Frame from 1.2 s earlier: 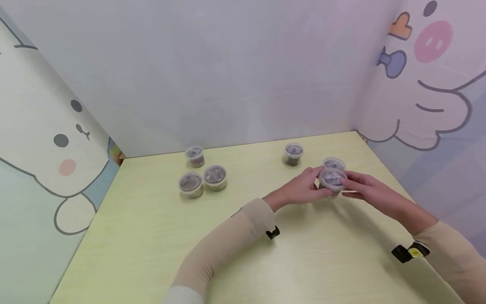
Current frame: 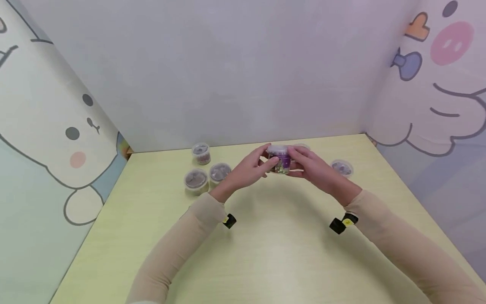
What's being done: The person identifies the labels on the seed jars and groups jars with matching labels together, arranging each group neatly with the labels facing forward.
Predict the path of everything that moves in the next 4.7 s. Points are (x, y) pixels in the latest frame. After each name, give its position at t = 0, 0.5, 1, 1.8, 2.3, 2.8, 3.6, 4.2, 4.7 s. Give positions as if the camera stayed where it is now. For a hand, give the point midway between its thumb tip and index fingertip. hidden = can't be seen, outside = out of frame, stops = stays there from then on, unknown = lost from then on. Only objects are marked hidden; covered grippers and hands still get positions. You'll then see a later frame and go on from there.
purple-label seed jar: (279, 160) (269, 162) (271, 158) (266, 156) (262, 156) (261, 158) (249, 150) (231, 138) (225, 141)
left hand: (276, 151) (269, 155) (267, 152) (257, 142) (255, 143) (252, 144) (242, 137) (224, 128) (219, 135)
right hand: (287, 151) (276, 152) (277, 148) (274, 147) (269, 148) (266, 149) (255, 142) (236, 128) (230, 133)

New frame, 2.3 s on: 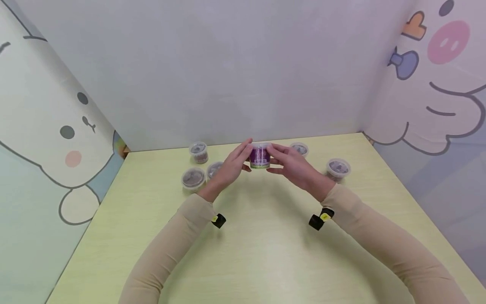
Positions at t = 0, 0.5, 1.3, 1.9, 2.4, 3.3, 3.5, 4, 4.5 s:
purple-label seed jar: (260, 155) (258, 157) (247, 149) (228, 137) (222, 140) (219, 147) (219, 147) (219, 147) (223, 150)
left hand: (252, 142) (250, 143) (240, 136) (221, 127) (216, 134) (213, 145) (213, 145) (213, 146) (230, 137)
right hand: (266, 147) (263, 148) (252, 141) (233, 126) (228, 132) (224, 142) (224, 142) (225, 141) (251, 135)

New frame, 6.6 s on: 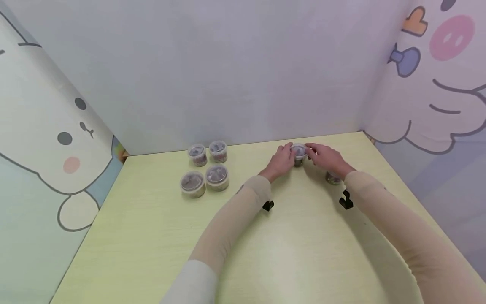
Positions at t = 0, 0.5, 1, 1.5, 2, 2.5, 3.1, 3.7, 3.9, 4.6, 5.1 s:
orange-label seed jar: (299, 155) (299, 155) (300, 155) (300, 150) (288, 148) (274, 150) (260, 157) (257, 159) (256, 160) stops
left hand: (295, 146) (295, 147) (296, 147) (298, 144) (288, 140) (270, 140) (255, 146) (254, 148) (254, 148) (250, 150) (249, 152)
right hand: (307, 147) (308, 147) (308, 147) (310, 140) (298, 139) (285, 139) (269, 146) (266, 149) (264, 152) (260, 154) (259, 153)

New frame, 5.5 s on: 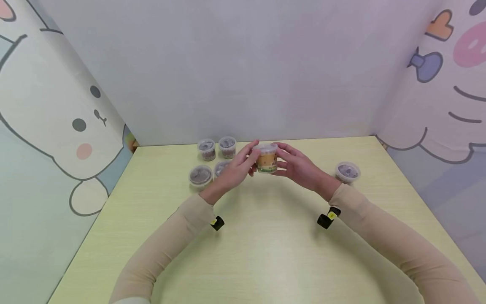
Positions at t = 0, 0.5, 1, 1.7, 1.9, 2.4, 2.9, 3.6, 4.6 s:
orange-label seed jar: (267, 158) (264, 159) (262, 161) (259, 159) (257, 159) (251, 165) (250, 167) (250, 171) (249, 172)
left hand: (260, 146) (257, 146) (256, 148) (253, 146) (252, 146) (248, 160) (248, 165) (248, 169) (247, 170)
right hand: (273, 148) (271, 150) (267, 153) (265, 150) (263, 150) (256, 158) (254, 164) stops

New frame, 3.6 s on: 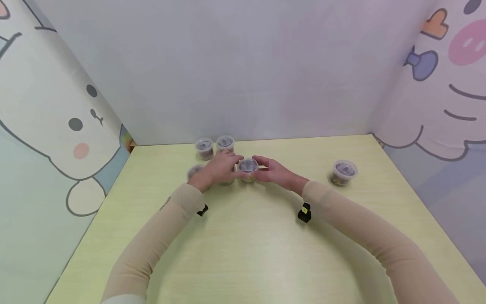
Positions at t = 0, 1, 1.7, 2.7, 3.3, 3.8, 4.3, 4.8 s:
left hand: (246, 168) (245, 169) (246, 165) (336, 168) (346, 170) stops
right hand: (251, 166) (251, 164) (257, 161) (359, 156) (361, 164) (356, 168) stops

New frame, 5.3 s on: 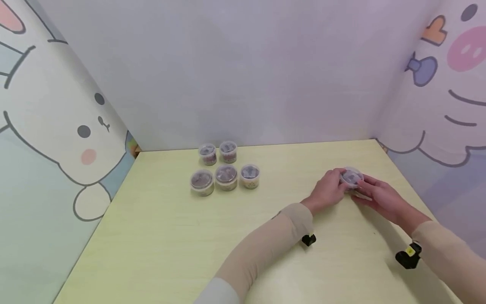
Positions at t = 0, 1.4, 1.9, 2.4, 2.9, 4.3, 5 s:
purple-label seed jar: (351, 180) (305, 167) (286, 159) (280, 158) (275, 155) (264, 155) (249, 132)
left hand: (350, 178) (305, 155) (284, 146) (277, 145) (268, 142) (257, 140) (248, 123)
right hand: (361, 178) (314, 160) (290, 149) (286, 147) (283, 147) (272, 146) (258, 124)

